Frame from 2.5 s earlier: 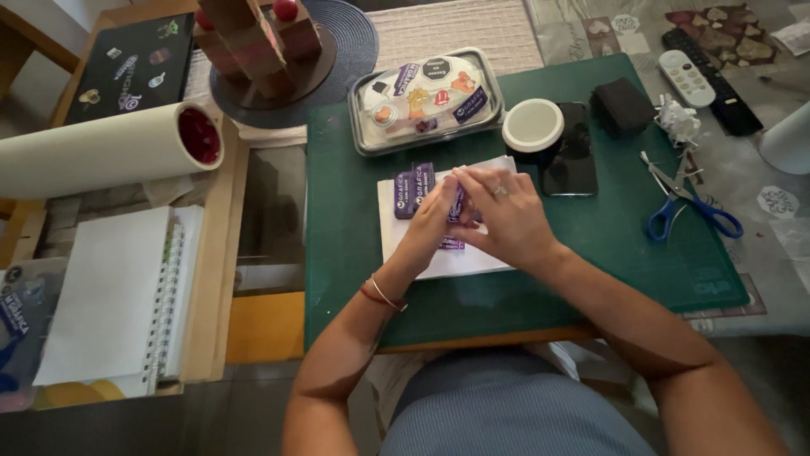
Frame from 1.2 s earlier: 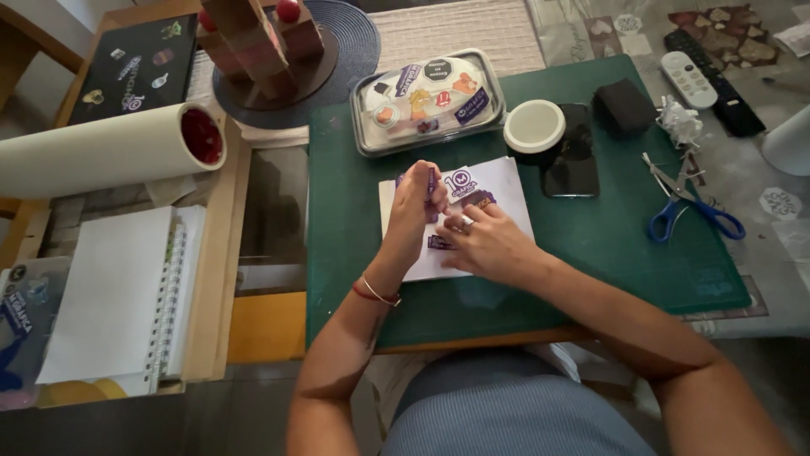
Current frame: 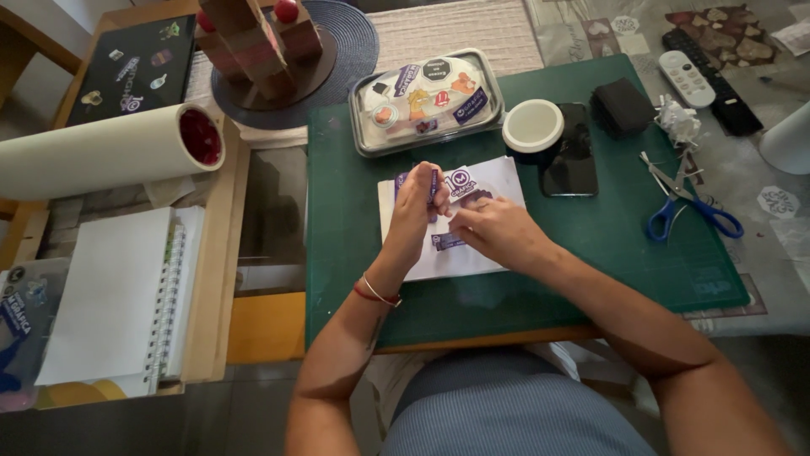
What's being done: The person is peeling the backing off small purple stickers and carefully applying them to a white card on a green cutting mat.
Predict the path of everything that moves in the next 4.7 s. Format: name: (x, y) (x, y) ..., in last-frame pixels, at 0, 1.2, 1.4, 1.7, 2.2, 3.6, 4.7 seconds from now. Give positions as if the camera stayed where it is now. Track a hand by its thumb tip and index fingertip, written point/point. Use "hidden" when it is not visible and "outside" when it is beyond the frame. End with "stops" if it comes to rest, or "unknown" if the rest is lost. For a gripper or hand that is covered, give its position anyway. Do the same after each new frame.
stack of small purple stickers: (434, 184) (441, 192) (453, 199) (461, 213) (462, 210) (427, 178) (433, 183)
small purple sticker: (444, 238) (466, 197) (462, 204) (464, 214) hidden hidden hidden
left hand: (420, 163)/(443, 180) (429, 167)/(452, 188) (445, 173)/(462, 197) (460, 178)/(475, 201) (462, 182)/(478, 208) (411, 161)/(437, 173) (420, 164)/(445, 178)
right hand: (458, 233)/(456, 230) (483, 189)/(472, 185) (471, 200)/(466, 194) (468, 205)/(470, 195) (467, 206)/(475, 191) (445, 249)/(449, 223) (454, 250)/(464, 230)

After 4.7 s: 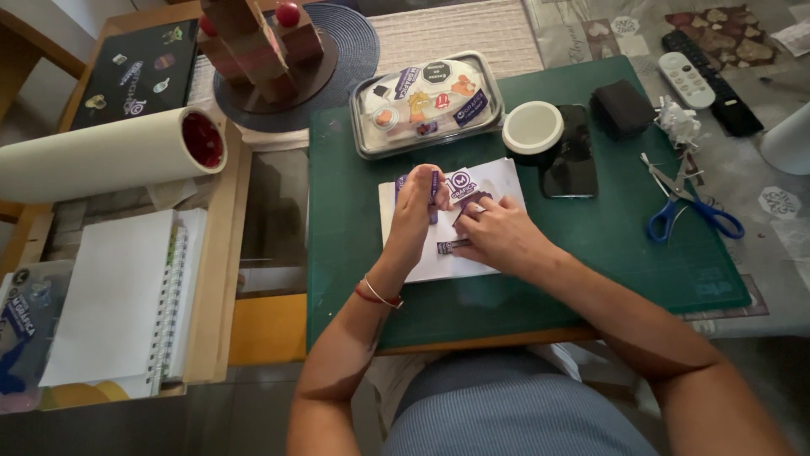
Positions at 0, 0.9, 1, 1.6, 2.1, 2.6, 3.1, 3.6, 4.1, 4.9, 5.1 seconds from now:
stack of small purple stickers: (434, 185) (437, 185) (438, 185) (436, 184) (444, 192) (466, 213) (462, 210) (458, 206) (463, 207) (431, 186) (427, 182)
small purple sticker: (453, 246) (450, 245) (449, 239) (461, 219) (464, 207) hidden hidden hidden hidden hidden hidden
left hand: (421, 166)/(446, 179) (423, 167)/(446, 179) (422, 168)/(446, 180) (422, 167)/(447, 180) (434, 171)/(454, 188) (462, 187)/(472, 207) (479, 196)/(483, 221) (453, 173)/(472, 202) (456, 171)/(480, 205) (419, 168)/(441, 185) (415, 161)/(437, 179)
right hand: (455, 251)/(465, 231) (469, 250)/(472, 240) (467, 246)/(471, 240) (469, 227)/(467, 224) (477, 200)/(471, 195) (468, 214)/(476, 201) (471, 219)/(479, 195) (455, 227)/(458, 179) (454, 228)/(459, 183) (456, 229)/(459, 189) (440, 273)/(438, 241)

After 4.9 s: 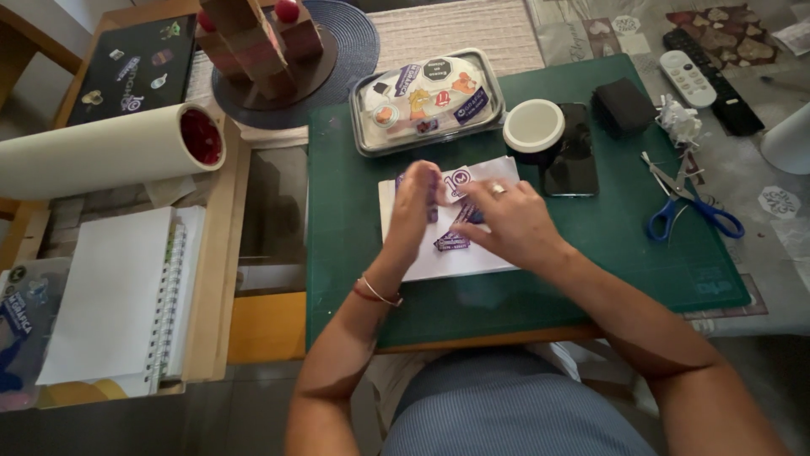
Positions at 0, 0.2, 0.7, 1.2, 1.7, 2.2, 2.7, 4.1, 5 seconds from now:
small purple sticker: (448, 239) (448, 239) (446, 241) (448, 241) (449, 242) (452, 249) (457, 265) (463, 182) (446, 183)
left hand: (419, 166)/(441, 183) (415, 159)/(437, 178) (420, 164)/(444, 181) (428, 167)/(452, 183) (430, 166)/(453, 187) (432, 167)/(455, 188) (433, 166)/(454, 188) (430, 165)/(457, 193) (428, 167)/(456, 187)
right hand: (456, 228)/(459, 188) (441, 272)/(438, 240) (449, 251)/(453, 233) (466, 251)/(469, 231) (463, 256)/(466, 232) (465, 257)/(461, 241) (465, 279)/(456, 249) (478, 198)/(462, 184) (445, 232)/(434, 186)

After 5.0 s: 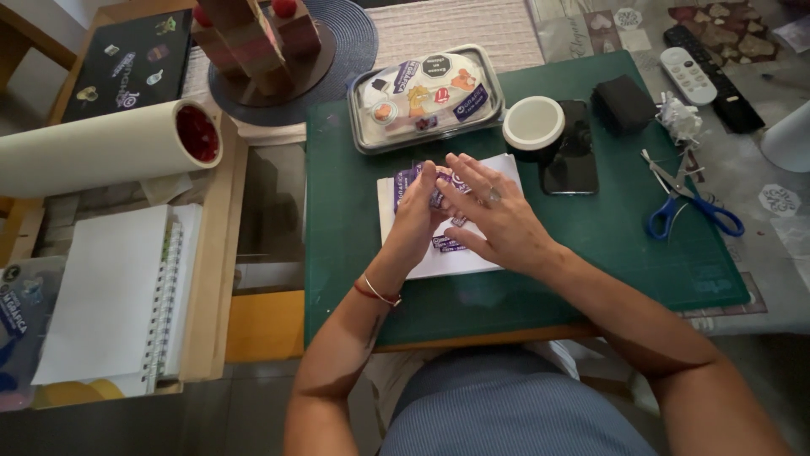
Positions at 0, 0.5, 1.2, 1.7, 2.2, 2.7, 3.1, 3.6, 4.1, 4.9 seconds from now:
stack of small purple stickers: (437, 194) (440, 196) (459, 203) (436, 185) (429, 181) (434, 183) (436, 183) (435, 185) (447, 194) (457, 195)
small purple sticker: (444, 241) (444, 241) (444, 241) (444, 241) (442, 246) (450, 235) (458, 211) (459, 205) (465, 198) (462, 193)
left hand: (427, 165)/(456, 185) (431, 165)/(457, 186) (449, 167)/(474, 200) (419, 161)/(446, 184) (413, 158)/(439, 181) (420, 163)/(446, 186) (421, 163)/(448, 186) (423, 163)/(449, 186) (433, 169)/(459, 193) (448, 176)/(473, 188)
right hand: (444, 230)/(434, 184) (446, 226)/(435, 187) (451, 224)/(455, 175) (455, 219)/(457, 173) (443, 256)/(439, 242) (451, 243)/(446, 234) (453, 224)/(452, 212) (458, 207)/(455, 209) (474, 197)/(469, 181) (461, 208)/(462, 179)

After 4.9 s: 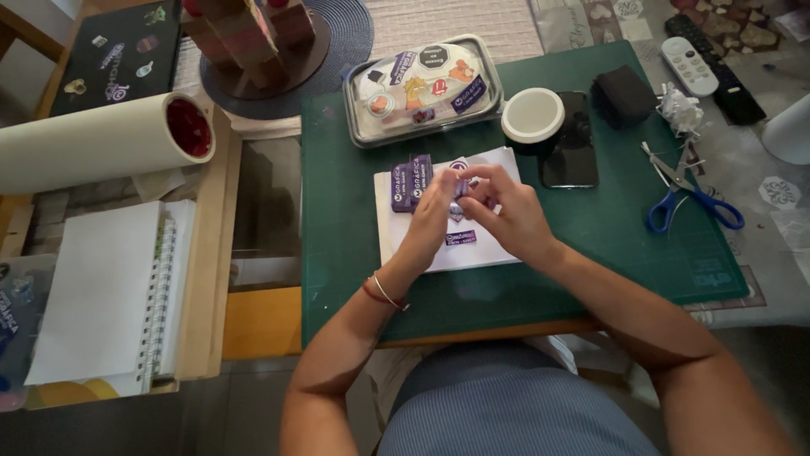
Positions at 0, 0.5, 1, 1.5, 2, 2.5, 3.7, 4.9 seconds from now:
stack of small purple stickers: (457, 190) (465, 194) (419, 175) (425, 175) (426, 176) (429, 178) (451, 191) (432, 185)
small purple sticker: (461, 238) (461, 238) (461, 238) (451, 253) hidden hidden (468, 184) hidden
left hand: (448, 170)/(472, 182) (458, 173)/(476, 196) (399, 152)/(430, 170) (404, 154)/(432, 173) (407, 155)/(434, 177) (410, 156)/(437, 177) (436, 167)/(461, 189) (418, 158)/(440, 172)
right hand: (460, 203)/(461, 173) (462, 204)/(470, 168) (440, 254)/(449, 236) (451, 269)/(438, 253) (460, 268)/(451, 245) (460, 255)/(457, 251) (468, 195)/(468, 191) (490, 175)/(478, 165)

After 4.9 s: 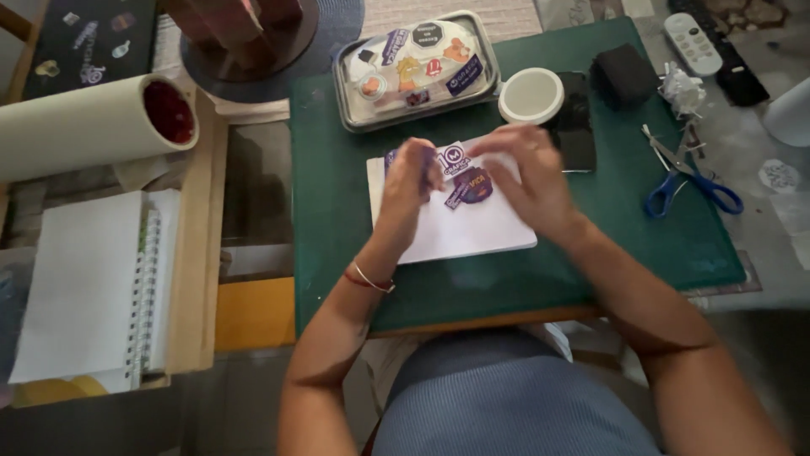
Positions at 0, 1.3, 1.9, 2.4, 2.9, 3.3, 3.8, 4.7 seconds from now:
stack of small purple stickers: (427, 171) (427, 162) (457, 193) (453, 175) (454, 177) (453, 176) (461, 202) (467, 225)
small purple sticker: (457, 196) (459, 169) (462, 186) hidden hidden hidden hidden hidden
left hand: (411, 143)/(435, 157) (409, 138)/(432, 153) (457, 168)/(472, 176) (461, 184)/(472, 175) (466, 183)/(476, 165) (472, 183)/(475, 176) (461, 219)/(459, 168) (455, 236)/(453, 214)
right hand: (486, 160)/(474, 150) (473, 174)/(470, 178) (467, 181)/(483, 183) (462, 178)/(450, 155) (448, 200)/(446, 153) (450, 205)/(445, 158) (463, 210)/(465, 192) (470, 242)/(473, 191)

